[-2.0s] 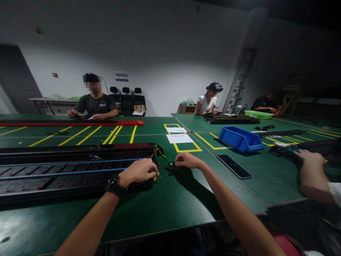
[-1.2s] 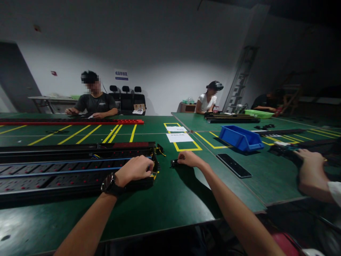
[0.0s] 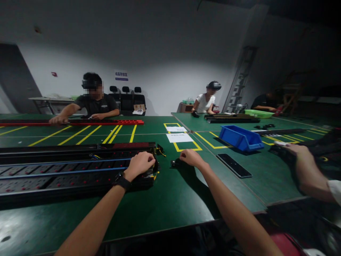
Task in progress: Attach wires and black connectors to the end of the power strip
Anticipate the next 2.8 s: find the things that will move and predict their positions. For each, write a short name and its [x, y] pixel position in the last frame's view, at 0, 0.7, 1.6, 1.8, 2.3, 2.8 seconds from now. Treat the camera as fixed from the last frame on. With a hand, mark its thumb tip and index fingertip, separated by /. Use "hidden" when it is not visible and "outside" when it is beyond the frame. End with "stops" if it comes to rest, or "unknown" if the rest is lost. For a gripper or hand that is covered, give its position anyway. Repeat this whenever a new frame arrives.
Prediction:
left hand: [155, 160]/[153, 163] [157, 164]/[153, 163] [154, 168]/[155, 160] [157, 168]/[155, 160] [157, 166]/[152, 166] [152, 160]/[154, 160]
right hand: [181, 158]/[182, 160] [178, 154]/[176, 153] [159, 166]/[155, 163] [160, 166]/[155, 162] [160, 166]/[158, 166] [160, 160]/[154, 158]

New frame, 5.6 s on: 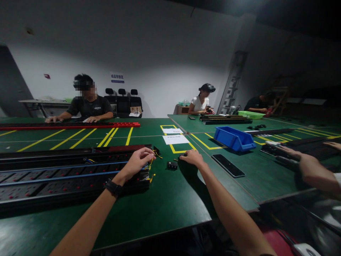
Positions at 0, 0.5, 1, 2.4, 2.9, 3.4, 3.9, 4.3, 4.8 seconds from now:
small black connector block: [156, 151] [156, 151] [156, 151] [161, 151] [163, 151] [164, 150] stops
short yellow-green wire: hidden [153, 165] [157, 159] hidden hidden [180, 163] stops
left hand: [154, 155]/[154, 156] [157, 157]/[156, 157] [157, 158]/[158, 158] [148, 155]/[149, 155] stops

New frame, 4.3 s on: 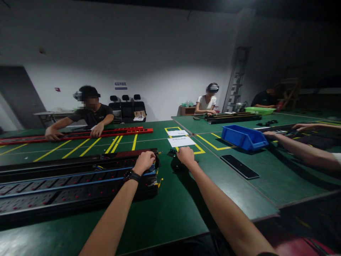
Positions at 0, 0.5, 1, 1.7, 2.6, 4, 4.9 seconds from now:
black ribbed connector block: hidden [158, 157] [174, 154] [191, 147] [185, 152] hidden [184, 151]
left hand: [154, 158]/[155, 159] [154, 159]/[155, 158] [154, 158]/[155, 159] [152, 157]/[150, 159] [151, 156]/[152, 156] [163, 177]/[157, 177] [160, 184]/[159, 184]
right hand: [178, 152]/[179, 153] [160, 158]/[159, 160] [180, 152]/[179, 157] [196, 145]/[193, 147] [191, 154]/[188, 156] [179, 157]/[177, 155] [171, 158]/[170, 157]

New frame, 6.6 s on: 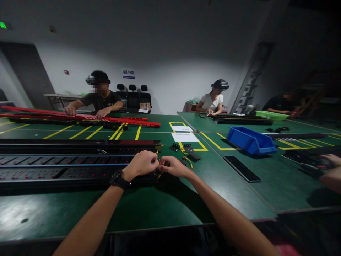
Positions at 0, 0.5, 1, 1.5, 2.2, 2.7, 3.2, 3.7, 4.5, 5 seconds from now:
black terminal connector: [181, 162] [181, 162] [181, 162] [181, 162] [181, 163] [173, 169] [169, 171] [166, 174] [165, 172] [163, 170]
left hand: [156, 161]/[153, 166] [157, 161]/[153, 166] [166, 172]/[157, 173] [159, 173]/[158, 174] [164, 175]/[158, 174] [166, 167]/[157, 173] [166, 164]/[156, 174] [166, 165]/[157, 174] [167, 165]/[158, 174] [164, 172]/[157, 173]
right hand: [159, 168]/[161, 169] [158, 165]/[161, 170] [192, 142]/[193, 147] [182, 155]/[185, 158] [182, 168]/[179, 163] [175, 175]/[170, 172] [170, 176]/[167, 173] [169, 177]/[167, 173] [165, 175]/[165, 170] [163, 172]/[163, 169]

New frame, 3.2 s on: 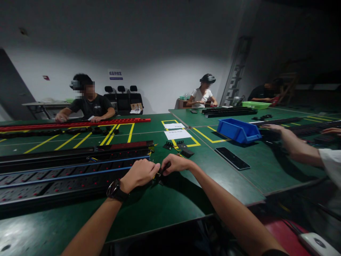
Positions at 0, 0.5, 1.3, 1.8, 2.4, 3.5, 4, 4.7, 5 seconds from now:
black terminal connector: [162, 171] [159, 174] [159, 173] [157, 171] [157, 173] [158, 173] [157, 175] stops
short yellow-green wire: [180, 155] [180, 155] [180, 155] [180, 155] [180, 155] [180, 155] [184, 156] [183, 155] [176, 149]
left hand: [159, 165]/[151, 176] [160, 165]/[152, 176] [160, 166]/[152, 175] [158, 172]/[152, 175] [156, 174]/[152, 175] [157, 175]/[153, 175] [160, 171]/[151, 174] [157, 158]/[150, 166] [150, 153]/[147, 161]
right hand: [164, 176]/[161, 174] [163, 177]/[162, 173] [159, 175]/[159, 171] [158, 173]/[157, 169] [159, 174]/[158, 170] [161, 174]/[160, 170] [183, 148]/[181, 149] [181, 148]/[181, 150] [178, 145]/[178, 147]

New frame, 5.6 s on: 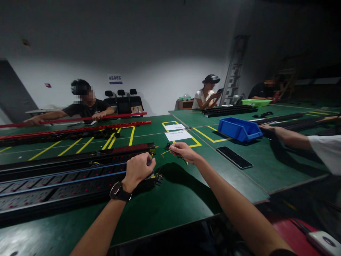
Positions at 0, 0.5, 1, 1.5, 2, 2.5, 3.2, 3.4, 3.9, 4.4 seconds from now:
short yellow-green wire: [168, 152] [162, 157] [160, 161] [158, 161] [159, 167] [158, 162] [159, 159] [159, 159] [166, 158] [169, 158]
left hand: [154, 159]/[150, 162] [159, 160]/[157, 163] [159, 164]/[159, 162] [157, 162]/[157, 160] [155, 162]/[155, 160] [155, 162]/[154, 161] [158, 161]/[158, 161] [158, 160]/[158, 161] [155, 159]/[156, 156] [151, 158]/[151, 157]
right hand: [170, 148]/[170, 150] [166, 152]/[166, 154] [163, 160]/[161, 157] [161, 162]/[162, 163] [160, 167]/[161, 165] [157, 166]/[158, 162] [159, 162]/[159, 160] [159, 161]/[160, 159] [162, 154]/[165, 153] [164, 154]/[166, 154]

